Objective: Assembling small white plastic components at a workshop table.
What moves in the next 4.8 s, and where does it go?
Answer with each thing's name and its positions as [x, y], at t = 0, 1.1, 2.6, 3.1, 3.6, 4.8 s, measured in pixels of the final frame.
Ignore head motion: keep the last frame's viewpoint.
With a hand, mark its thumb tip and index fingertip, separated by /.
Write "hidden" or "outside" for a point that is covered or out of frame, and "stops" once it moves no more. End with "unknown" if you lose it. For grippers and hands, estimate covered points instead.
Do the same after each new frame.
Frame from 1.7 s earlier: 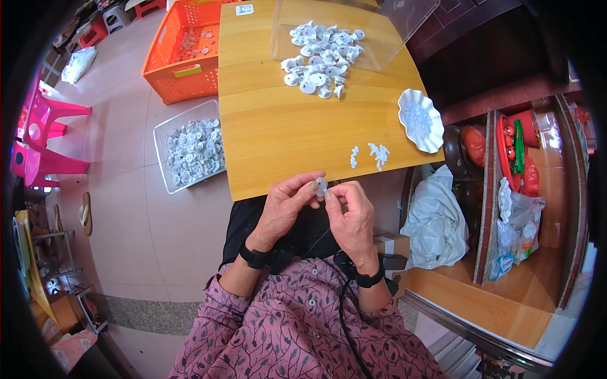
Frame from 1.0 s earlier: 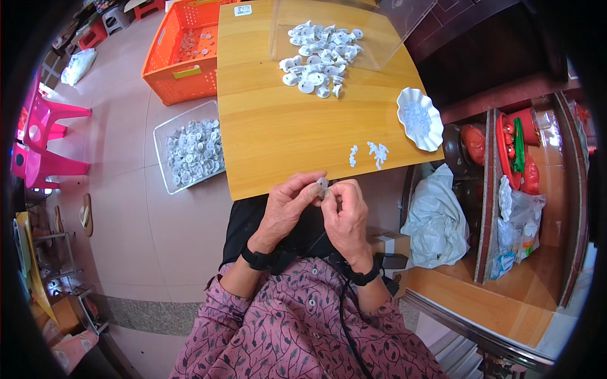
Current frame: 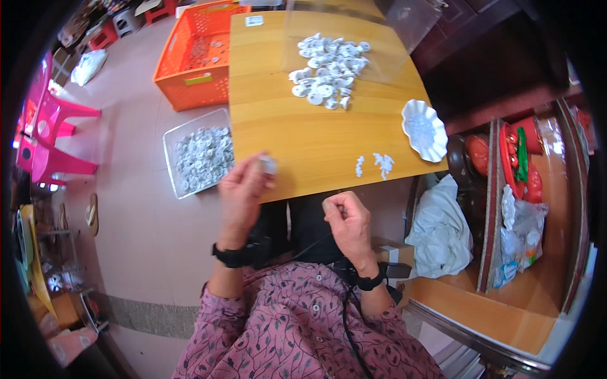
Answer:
left hand: [255, 165]/[264, 154] [239, 172]/[254, 162] [262, 169]/[262, 160] [269, 162]/[267, 156] [299, 152]/[294, 149] [316, 107]/[308, 95]
right hand: [327, 204]/[330, 204] [347, 201]/[342, 194] [371, 235]/[365, 222] [382, 200]/[382, 192] [380, 185]/[381, 179] [377, 182]/[374, 182]

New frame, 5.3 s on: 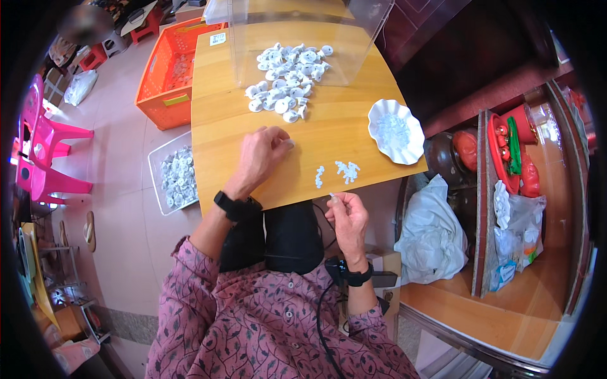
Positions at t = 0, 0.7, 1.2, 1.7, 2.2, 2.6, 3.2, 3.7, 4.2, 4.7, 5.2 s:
white round plastic cap: [287, 143] [291, 196] [290, 202] [288, 203] [286, 206] [282, 205] [278, 205] [278, 207] [228, 182] hidden hidden
tiny white plastic pin: [332, 195] [303, 199] [298, 205] hidden hidden hidden hidden hidden hidden hidden hidden
left hand: [287, 144]/[282, 141] [287, 199]/[291, 182] [284, 209]/[291, 191] [282, 209]/[289, 192] [284, 215]/[288, 197] [280, 213]/[286, 195] [276, 212]/[282, 195] [272, 214]/[280, 194] [225, 190]/[227, 173] [160, 169]/[161, 167] [277, 129]/[276, 124]
right hand: [333, 198]/[333, 196] [309, 203]/[310, 201] [302, 207]/[305, 204] [300, 210]/[302, 204] [296, 213]/[298, 207] [294, 214]/[297, 207] [291, 211]/[292, 207] [288, 212]/[291, 210] [282, 210]/[287, 209] [308, 206]/[312, 205] [320, 197]/[320, 190]

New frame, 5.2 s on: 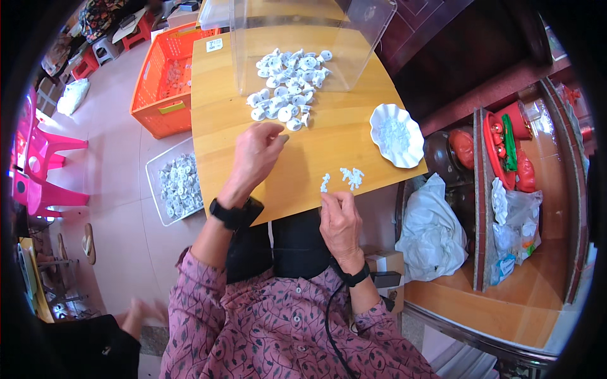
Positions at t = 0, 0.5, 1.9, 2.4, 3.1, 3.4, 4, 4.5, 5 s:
white round plastic cap: [294, 124] [294, 134] [278, 176] [285, 201] [283, 208] [283, 211] stops
tiny white plastic pin: hidden hidden hidden [303, 206] [294, 209] [292, 213] hidden hidden hidden
left hand: [282, 137]/[280, 131] [295, 142]/[293, 132] [278, 178]/[277, 170] [272, 198]/[283, 186] [271, 207]/[280, 192] [276, 213]/[283, 194] [283, 220]/[287, 199] [276, 217]/[284, 199] [276, 218]/[283, 199]
right hand: [327, 203]/[327, 196] [335, 199]/[337, 188] [319, 207]/[320, 204] [312, 212]/[311, 205] [300, 213]/[303, 200] [296, 214]/[299, 198] [297, 216]/[297, 203] [296, 216]/[296, 202] [292, 216]/[293, 202]

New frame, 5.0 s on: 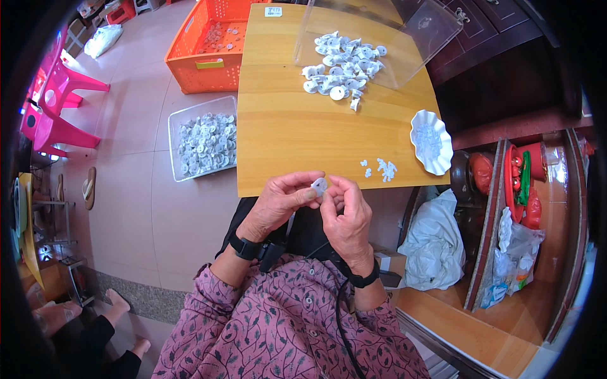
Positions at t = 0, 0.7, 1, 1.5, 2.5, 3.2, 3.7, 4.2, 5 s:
white round plastic cap: [310, 86] [310, 86] [310, 86] [310, 86] [310, 86] [306, 106] [307, 140] [305, 160] [305, 161]
left hand: [310, 192]/[320, 175] [311, 194]/[319, 178] [308, 191]/[315, 175] [307, 193]/[315, 177] [268, 96]/[266, 93] [310, 109]/[311, 101] [308, 144]/[306, 136] [305, 163]/[304, 154] [306, 166]/[305, 155]
right hand: [328, 193]/[333, 178] [324, 195]/[331, 183] [321, 195]/[326, 193] [318, 193]/[322, 193] [331, 196]/[335, 194] [365, 190]/[367, 179] [364, 187]/[364, 175] [371, 178]/[374, 176] [378, 186]/[381, 177]

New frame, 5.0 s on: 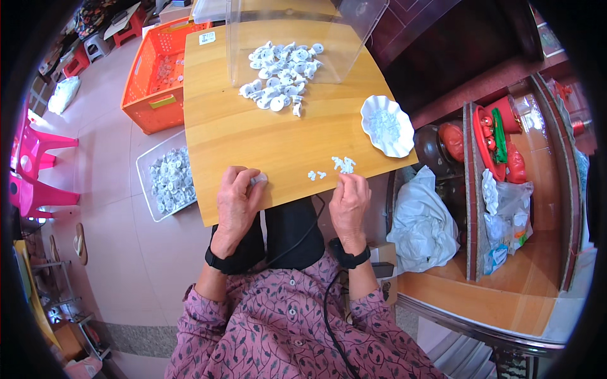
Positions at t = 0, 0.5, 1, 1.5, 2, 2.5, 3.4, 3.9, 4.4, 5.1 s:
white round plastic cap: [258, 178] [259, 173] [257, 173] [262, 174] [267, 183] [283, 197] [286, 201] stops
tiny white plastic pin: hidden [337, 178] [336, 179] [327, 187] [317, 195] [294, 199] hidden hidden hidden hidden
left hand: [261, 183]/[258, 172] [258, 181]/[257, 171] [251, 178]/[250, 168] [262, 177]/[258, 165] [265, 184]/[265, 173] [269, 193]/[283, 185] [275, 199]/[284, 187] [279, 203]/[285, 190] stops
right hand: [340, 184]/[340, 174] [345, 184]/[347, 174] [339, 189]/[339, 181] [336, 190]/[338, 189] [321, 198]/[323, 198] [299, 203]/[303, 201] [292, 202]/[299, 201] stops

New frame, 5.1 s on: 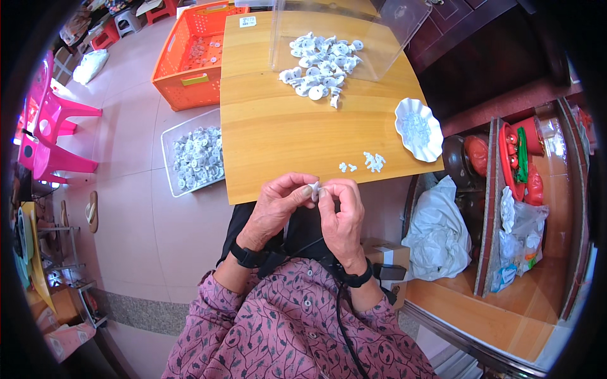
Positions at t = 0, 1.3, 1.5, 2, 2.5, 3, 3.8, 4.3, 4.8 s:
white round plastic cap: [315, 190] [309, 189] [279, 178] hidden hidden hidden hidden hidden hidden
white round plastic cap: [316, 93] [316, 93] [316, 93] [316, 93] [316, 93] [316, 93] [314, 100] [322, 118] [312, 155]
left hand: [308, 188]/[316, 181] [301, 189]/[309, 181] [268, 176]/[275, 166] [176, 147]/[177, 145] [261, 136]/[263, 133] [316, 99]/[311, 85] [318, 110]/[316, 90] [324, 123]/[322, 115] [312, 158]/[308, 148]
right hand: [323, 192]/[329, 192] [316, 191]/[319, 192] [312, 193]/[316, 192] [333, 202]/[336, 202] [356, 183]/[359, 174] [350, 173]/[354, 169] [348, 174]/[354, 175] stops

